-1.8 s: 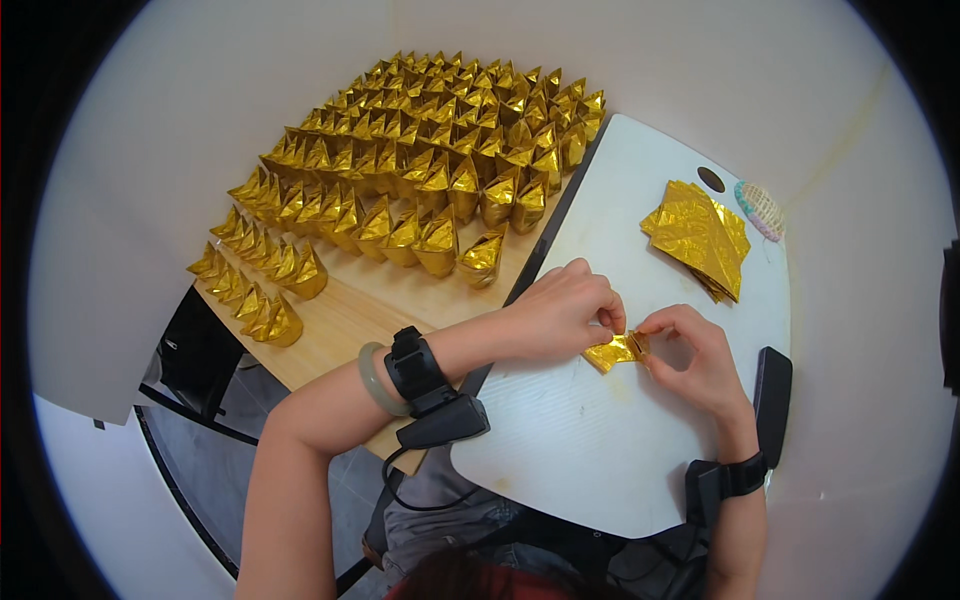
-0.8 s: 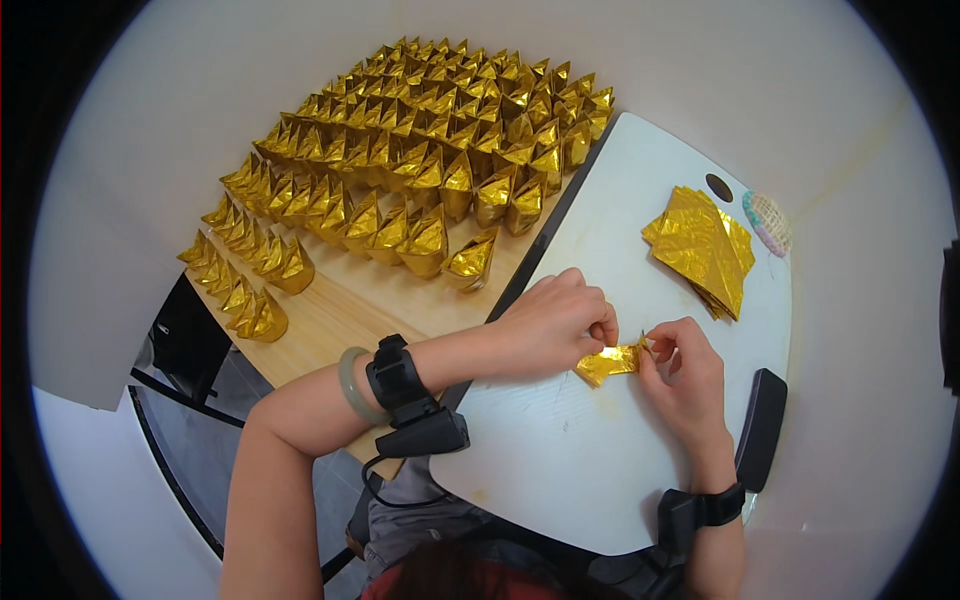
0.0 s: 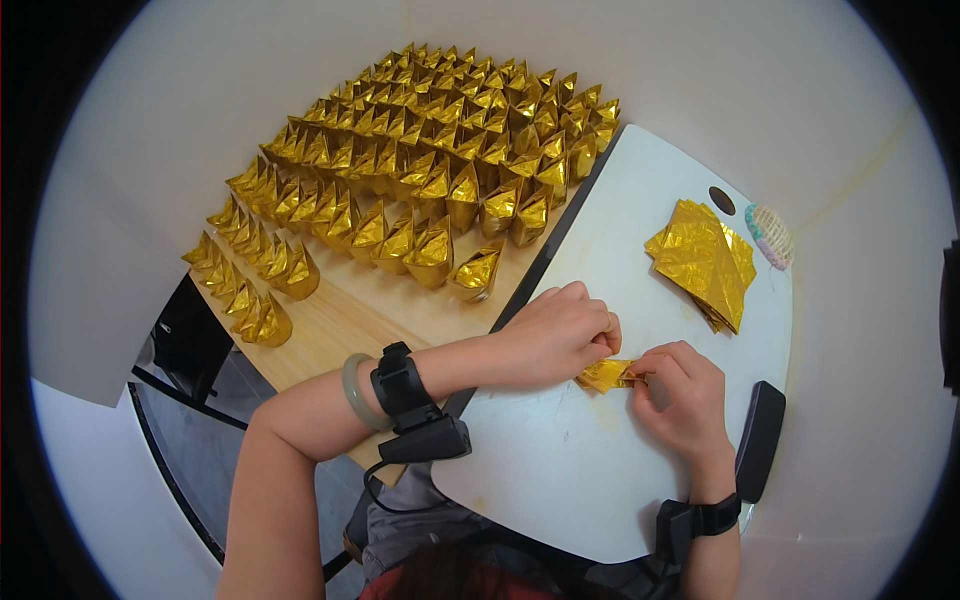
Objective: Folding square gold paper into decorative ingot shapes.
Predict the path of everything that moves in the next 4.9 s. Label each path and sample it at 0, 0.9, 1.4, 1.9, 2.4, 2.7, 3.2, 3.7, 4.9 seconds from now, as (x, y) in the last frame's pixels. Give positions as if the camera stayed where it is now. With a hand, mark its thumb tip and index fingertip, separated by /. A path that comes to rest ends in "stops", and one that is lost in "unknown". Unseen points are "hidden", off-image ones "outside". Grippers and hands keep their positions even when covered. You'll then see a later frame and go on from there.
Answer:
folded gold paper ingot: (607, 375) (601, 376) (598, 384) (651, 357) (632, 372) (642, 371) (639, 368) (625, 368) (625, 365)
left hand: (599, 362)/(606, 350) (604, 366)/(608, 353) (606, 368)/(608, 353) (615, 349)/(622, 338) (598, 367)/(606, 369) (605, 374)/(621, 365) (609, 375)/(626, 361) (607, 369)/(629, 355) (608, 391)/(621, 354)
right hand: (643, 382)/(642, 373) (620, 384)/(642, 360) (615, 379)/(636, 363) (647, 363)/(648, 350) (661, 378)/(645, 363) (669, 374)/(660, 352) (650, 370)/(667, 342) (648, 378)/(647, 363) (645, 376)/(651, 371)

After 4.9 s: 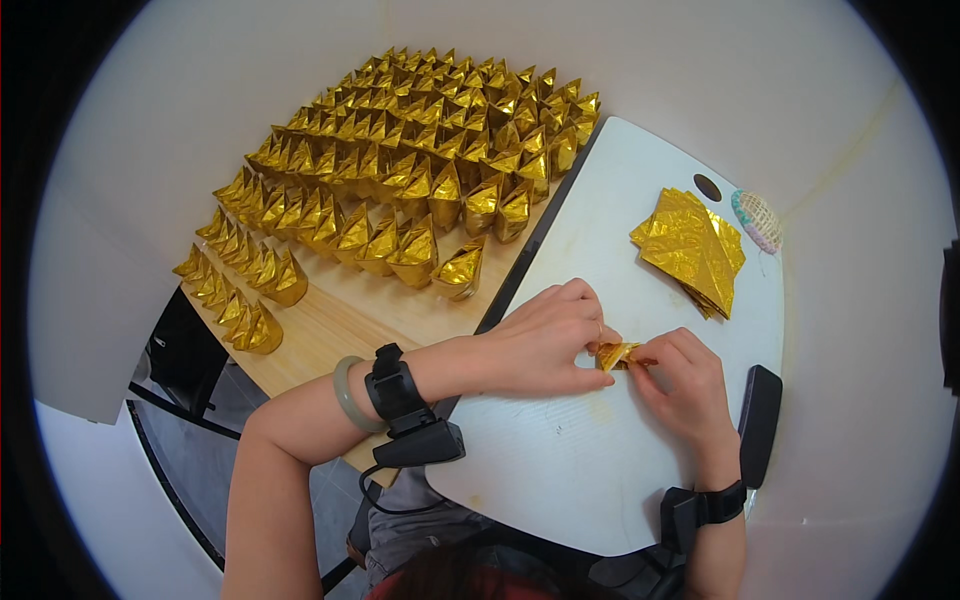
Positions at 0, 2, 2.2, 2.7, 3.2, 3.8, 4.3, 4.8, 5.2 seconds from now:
folded gold paper ingot: (617, 355) (624, 357) (616, 358) (622, 359) (615, 356) (617, 344) (625, 337) stops
left hand: (600, 383)/(612, 345) (604, 371)/(611, 353) (604, 365)/(608, 348) (600, 371)/(609, 354) (600, 365)/(602, 344) (601, 345)/(607, 332) (606, 334)/(607, 321) stops
right hand: (637, 366)/(643, 360) (640, 346)/(660, 334) (628, 347)/(658, 330) (643, 357)/(658, 331) (625, 362)/(640, 335) (633, 342)/(633, 340) (636, 338)/(634, 308) (630, 342)/(629, 298) (629, 339)/(625, 302)

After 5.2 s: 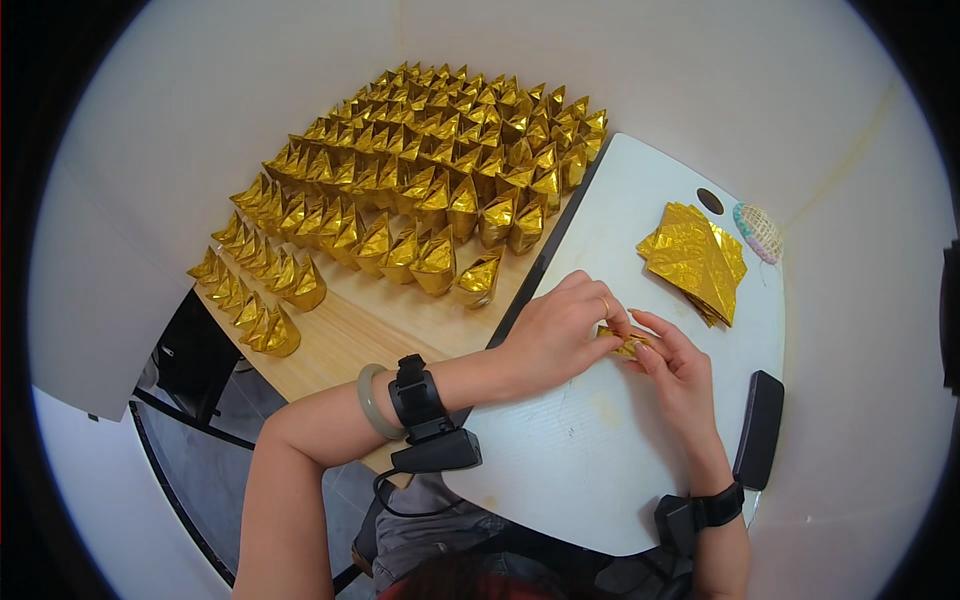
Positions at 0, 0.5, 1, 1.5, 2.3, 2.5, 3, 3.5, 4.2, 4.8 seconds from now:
folded gold paper ingot: (627, 343) (639, 337) (645, 345) (635, 322) (617, 345) (615, 329) (622, 322) (621, 320) (628, 315) (626, 329)
left hand: (614, 343)/(619, 331) (626, 337)/(626, 333) (630, 335)/(638, 323) (622, 314)/(636, 286) (629, 363)/(638, 323) (625, 335)/(626, 298) (627, 346)/(625, 270) (628, 357)/(617, 257) (624, 341)/(620, 255) (622, 332)/(643, 287)
right hand: (637, 346)/(633, 310) (667, 330)/(634, 309) (664, 327)/(636, 316) (650, 354)/(635, 308) (646, 341)/(639, 341) (646, 342)/(641, 345) (646, 350)/(648, 347) (641, 349)/(644, 345) (635, 352)/(641, 346) (638, 342)/(642, 340)

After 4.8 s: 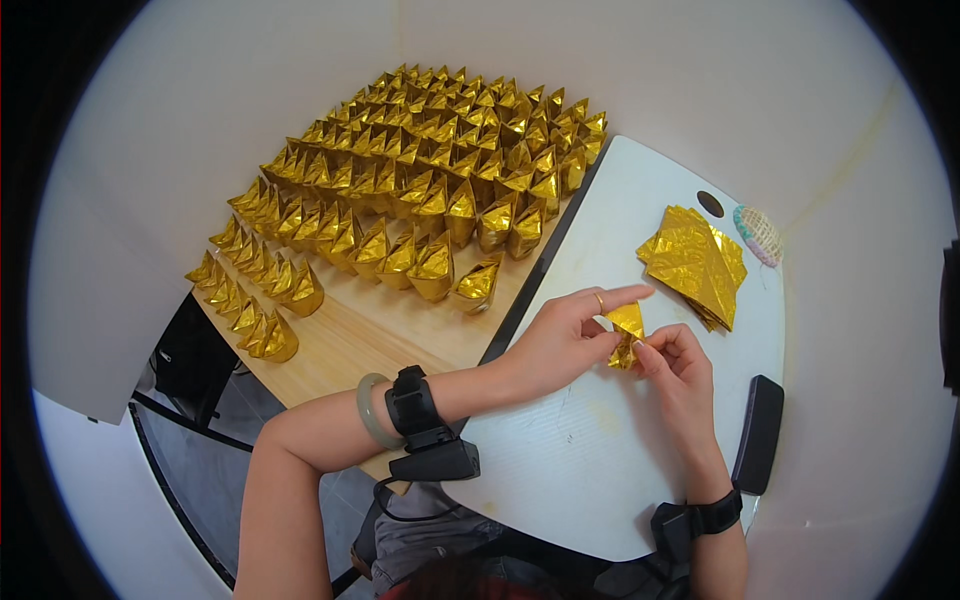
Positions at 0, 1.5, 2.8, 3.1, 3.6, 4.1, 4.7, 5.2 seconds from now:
folded gold paper ingot: (626, 334) (631, 357) (636, 366) (637, 365) (640, 363) (642, 363) (651, 351) (642, 347)
left hand: (621, 338)/(642, 292) (631, 343)/(630, 338) (626, 331)/(631, 350) (629, 335)/(633, 350) (627, 335)/(632, 345) (631, 332)/(636, 344) (629, 324)/(638, 334) (640, 348)/(639, 340)
right hand: (638, 347)/(641, 346) (642, 353)/(661, 314) (652, 347)/(631, 357) (652, 348)/(632, 350) (664, 346)/(645, 321) (666, 347)/(646, 321) (673, 347)/(664, 314) (659, 343)/(656, 322)

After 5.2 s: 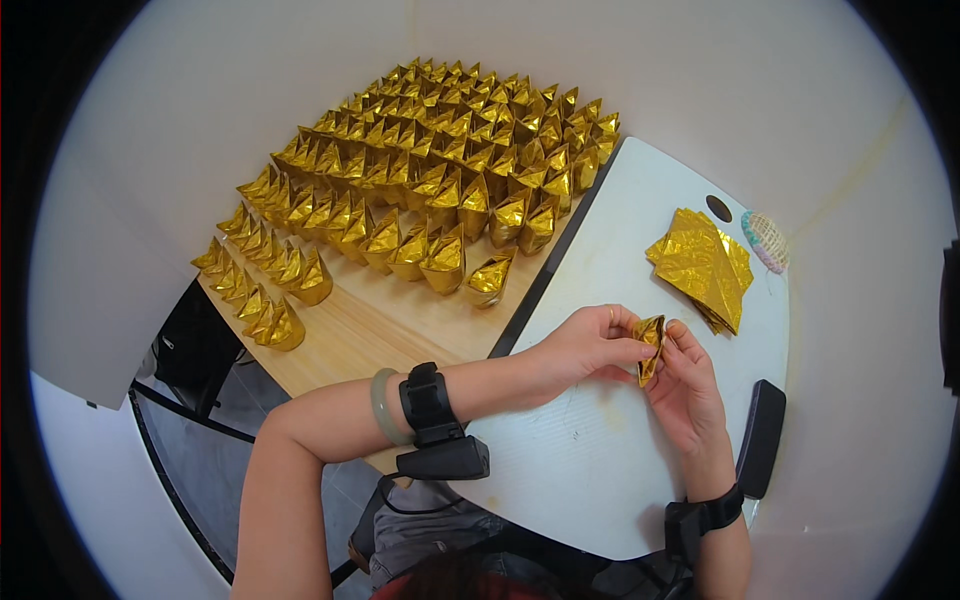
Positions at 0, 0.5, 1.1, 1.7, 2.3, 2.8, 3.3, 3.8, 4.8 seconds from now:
folded gold paper ingot: (650, 346) (645, 341) (641, 340) (631, 344) (621, 365) (619, 362) (619, 367) (624, 364) (338, 290)
left hand: (648, 347)/(647, 339) (639, 345)/(644, 317) (635, 322)/(646, 317) (630, 344)/(636, 331) (593, 350)/(606, 354) (591, 348)/(610, 349) (589, 357)/(603, 357) (602, 362)/(606, 355) (334, 312)/(334, 300)
right hand: (666, 343)/(664, 322) (665, 340)/(663, 326) (653, 340)/(650, 304) (653, 352)/(667, 317) (655, 380)/(643, 364) (649, 385)/(643, 364) (645, 382)/(646, 365) (655, 375)/(650, 351) (664, 353)/(654, 339)

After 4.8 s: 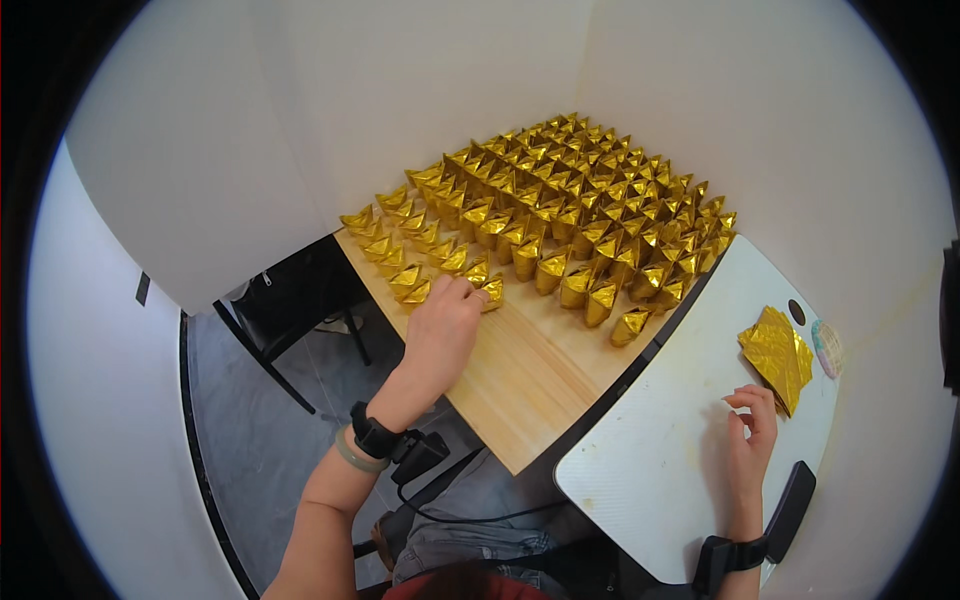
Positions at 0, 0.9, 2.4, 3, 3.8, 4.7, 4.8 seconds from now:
square gold paper sheet: (778, 354) (772, 356) (694, 415) (691, 418) (698, 419) (709, 410) (723, 398)
left hand: (478, 310)/(482, 300) (689, 449)/(695, 434) (672, 437)/(700, 395) (674, 435)/(700, 385) (674, 432)/(701, 390) (698, 385)/(730, 368) (696, 390)/(735, 376)
right hand: (734, 417)/(730, 403) (767, 401)/(782, 391) (739, 420)/(746, 403) (687, 489)/(720, 396) (743, 461)/(736, 420) (727, 434)/(730, 433) (724, 431)/(732, 429)

